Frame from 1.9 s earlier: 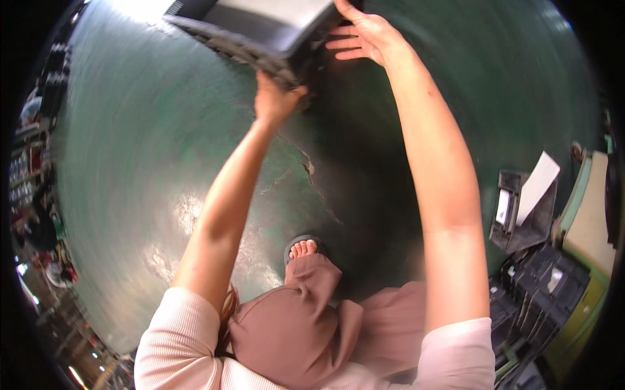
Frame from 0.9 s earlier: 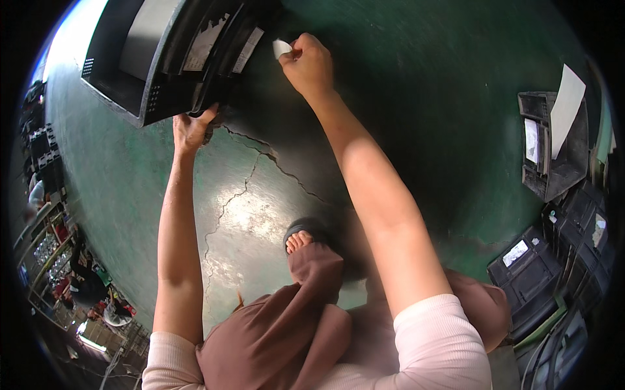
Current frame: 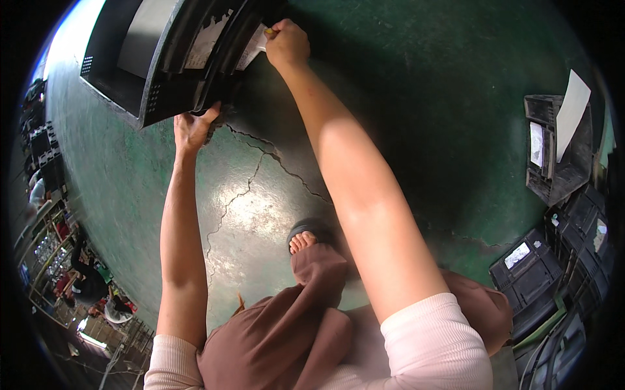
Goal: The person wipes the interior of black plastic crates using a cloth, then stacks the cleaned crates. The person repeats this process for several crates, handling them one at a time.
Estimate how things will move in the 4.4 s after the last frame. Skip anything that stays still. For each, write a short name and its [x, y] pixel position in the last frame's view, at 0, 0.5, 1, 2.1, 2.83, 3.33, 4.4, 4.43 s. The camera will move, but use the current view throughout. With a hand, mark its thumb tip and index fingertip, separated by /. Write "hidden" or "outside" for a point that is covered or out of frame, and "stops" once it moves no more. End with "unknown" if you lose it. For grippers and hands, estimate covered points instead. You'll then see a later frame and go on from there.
empty black plastic crate: [529, 279] [529, 279] [529, 279] [529, 279] [529, 279] [529, 279] [483, 150] [476, 140]
gray cleaning cloth: [211, 131] [250, 165] [384, 174] [286, 210] [295, 222] [330, 212] [312, 227] [312, 228]
white printed paper label: [253, 46] [348, 65] [376, 84] [345, 71] [446, 134] [560, 192] stops
small white paper scrap: [266, 41] [371, 73] [576, 186] hidden hidden hidden hidden hidden
left hand: [219, 105]/[203, 91] [259, 143]/[244, 122] [401, 158]/[398, 123] [289, 195]/[296, 169] [300, 206]/[307, 184] [345, 191]/[354, 170] [325, 211]/[326, 169] [324, 210]/[322, 167]
right hand: [267, 35]/[274, 32] [368, 60]/[373, 56] [583, 187]/[583, 183] [346, 106]/[353, 65] [464, 106]/[464, 102] [539, 261]/[549, 272] [381, 165]/[415, 137] [369, 162]/[398, 135]

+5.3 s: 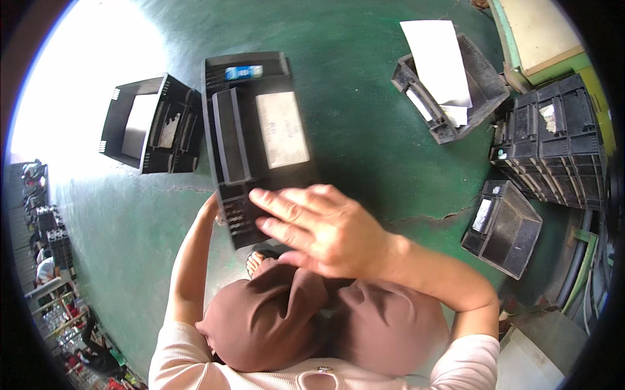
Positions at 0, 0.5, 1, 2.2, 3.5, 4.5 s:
empty black plastic crate: [256, 141] [310, 148] [320, 161] [325, 155] stops
gray cleaning cloth: [220, 216] [238, 213] [274, 169] [295, 152] [324, 199] [330, 139]
left hand: [238, 197]/[239, 197] [246, 189]/[239, 192] [267, 144]/[271, 147] [261, 133]/[250, 118] [270, 135]/[258, 117] [270, 134]/[257, 114]
right hand: [287, 261]/[271, 225] [367, 197]/[385, 147] [322, 173]/[327, 154] [298, 149]/[296, 145] [329, 202]/[324, 198] [322, 138]/[321, 125]

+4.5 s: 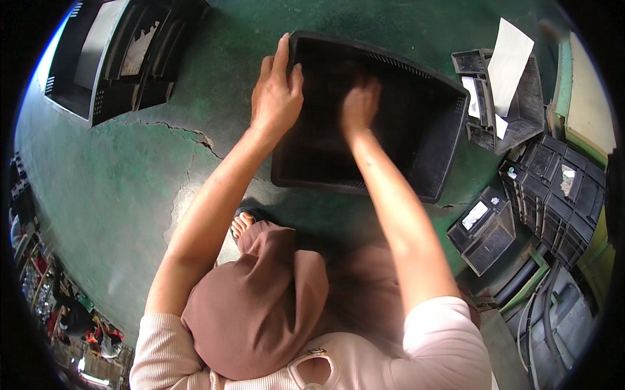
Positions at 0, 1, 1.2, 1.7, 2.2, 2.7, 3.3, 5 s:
empty black plastic crate: [367, 117] [365, 116] [362, 115] [360, 122] [368, 122] [373, 112] [455, 155] [463, 67]
gray cleaning cloth: [361, 90] [362, 152] [358, 157] [392, 123] [396, 162] [279, 108] [307, 141] [359, 73]
left hand: [298, 69]/[285, 37] [293, 60]/[280, 31] [296, 60]/[283, 31] [291, 64]/[284, 30] [292, 68]/[284, 30] [270, 29]/outside [446, 55]/[537, 12] [540, 48]/[554, 36]
right hand: [351, 85]/[355, 70] [362, 157]/[348, 155] [362, 163]/[344, 161] [385, 118]/[379, 113] [398, 167]/[394, 167] [262, 121]/[259, 103] [308, 131]/[298, 113] [349, 65]/[346, 52]

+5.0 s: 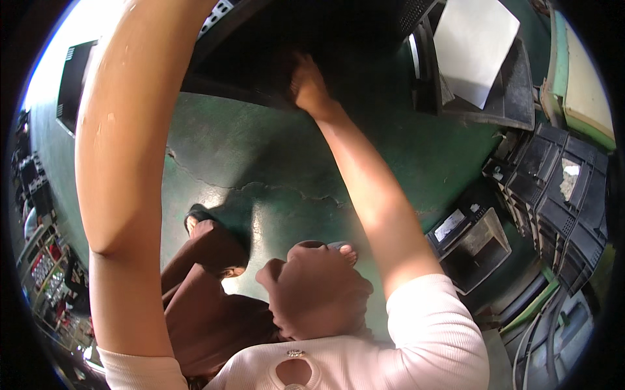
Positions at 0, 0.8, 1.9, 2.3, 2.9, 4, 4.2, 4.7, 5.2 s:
empty black plastic crate: [303, 44] [333, 186] [314, 259] [299, 226] [345, 74] [273, 208] [302, 182] [288, 206] [265, 202]
gray cleaning cloth: [296, 78] hidden hidden hidden [380, 88] [354, 86] [268, 151] [292, 149] [376, 52]
left hand: outside [384, 190]/[475, 11] [285, 172]/[320, 61] [288, 169]/[319, 66] [250, 219]/[185, 115] [288, 139]/[287, 72] [301, 131]/[308, 63] [299, 140]/[301, 76] [289, 123]/[288, 51]
right hand: [285, 72]/[280, 61] [294, 130]/[286, 116] [399, 79]/[396, 52] [391, 77]/[387, 57] [372, 103]/[370, 85] [344, 88]/[346, 69] [265, 145]/[261, 127] [294, 149]/[288, 138] [377, 74]/[373, 54]

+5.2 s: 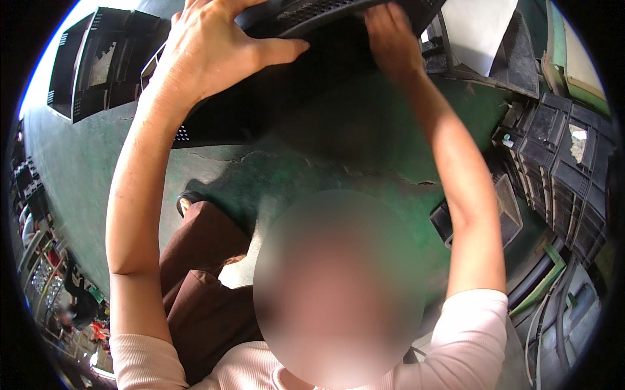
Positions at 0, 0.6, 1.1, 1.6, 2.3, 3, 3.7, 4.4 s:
empty black plastic crate: [293, 63] [291, 57] [312, 101] [305, 93] [297, 94] [284, 69] [286, 100] [292, 93]
gray cleaning cloth: [376, 14] [372, 27] [288, 38] [368, 48] [239, 112] [306, 80] [413, 87] [410, 65]
left hand: [298, 55]/outside [297, 42]/outside [258, 92]/[262, 80] [264, 103]/[256, 72] [227, 104]/[247, 96] [222, 132]/[254, 128] [230, 110]/[212, 82] [236, 112]/[218, 77]
right hand: [379, 35]/[373, 16] [378, 52]/[373, 30] [287, 59]/[287, 49] [368, 63]/[377, 61] [241, 98]/[247, 79] [348, 63]/[356, 59] [426, 58]/[434, 64] [402, 48]/[412, 46]

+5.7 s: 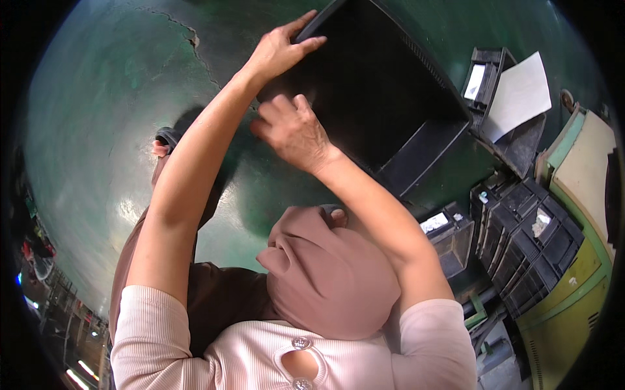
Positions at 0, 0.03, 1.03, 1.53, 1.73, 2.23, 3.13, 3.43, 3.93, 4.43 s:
empty black plastic crate: [366, 96] [367, 95] [372, 91] [364, 90] [392, 113] [393, 123] [366, 95] stops
gray cleaning cloth: [260, 109] [261, 110] [414, 177] [413, 172] [421, 200] [408, 88] [362, 112] [360, 108] [360, 108] [374, 95]
left hand: [323, 35]/[314, 15] [322, 38]/[313, 15] [295, 50]/[302, 10] [293, 44]/[293, 7] [358, 56]/[373, 13] [419, 62]/[413, 55] [357, 153]/[369, 164] [347, 141]/[360, 155] [376, 121]/[391, 125] [406, 120]/[420, 112]
right hand: [262, 135]/[259, 133] [276, 139]/[272, 137] [415, 167]/[424, 165] [403, 169]/[413, 167] [425, 184]/[431, 187] [453, 146]/[475, 147] [413, 150]/[438, 150] stops

